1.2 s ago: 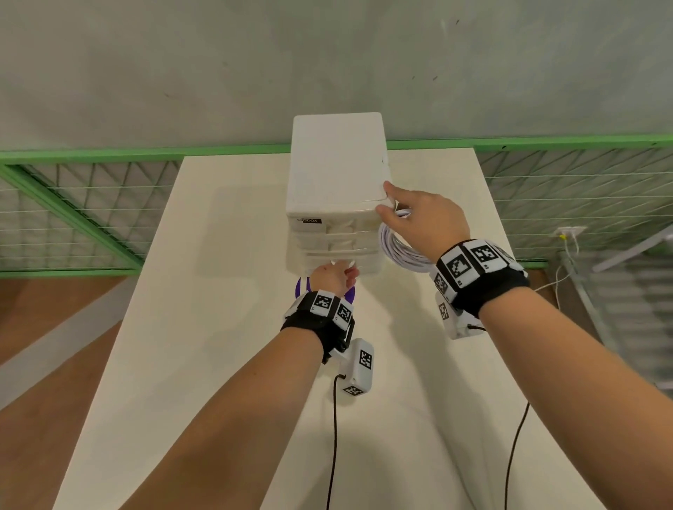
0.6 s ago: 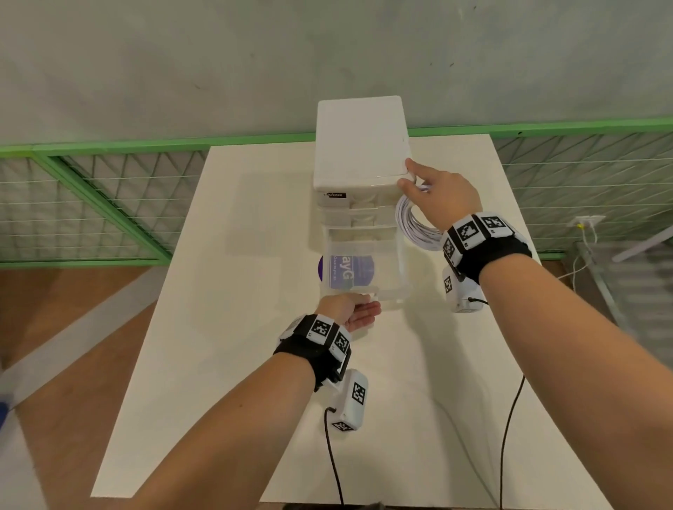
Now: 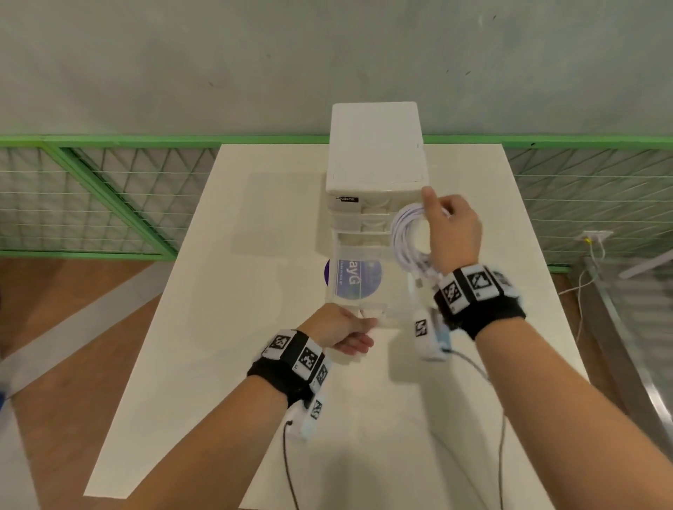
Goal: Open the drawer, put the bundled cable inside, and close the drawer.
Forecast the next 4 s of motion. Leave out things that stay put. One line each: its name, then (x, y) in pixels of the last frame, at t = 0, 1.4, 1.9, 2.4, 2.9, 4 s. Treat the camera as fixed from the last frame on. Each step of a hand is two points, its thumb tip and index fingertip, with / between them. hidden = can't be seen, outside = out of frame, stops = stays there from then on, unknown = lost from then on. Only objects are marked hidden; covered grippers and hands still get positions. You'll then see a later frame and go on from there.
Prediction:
clear plastic drawer: (370, 281) (371, 278) (371, 278) (369, 276) (363, 258) (373, 239)
coiled white cable: (414, 240) (384, 246) (374, 227) (374, 227) (374, 227) hidden
left hand: (379, 318)/(372, 331) (369, 277)/(378, 239) (356, 211)/(351, 218) (351, 169)/(335, 170) (347, 165)/(332, 167) (346, 166)/(336, 170)
right hand: (428, 188)/(429, 209) (395, 266)/(399, 256) (385, 306)/(391, 254) (386, 316)/(396, 261) (387, 280)/(394, 240) (399, 236)/(412, 226)

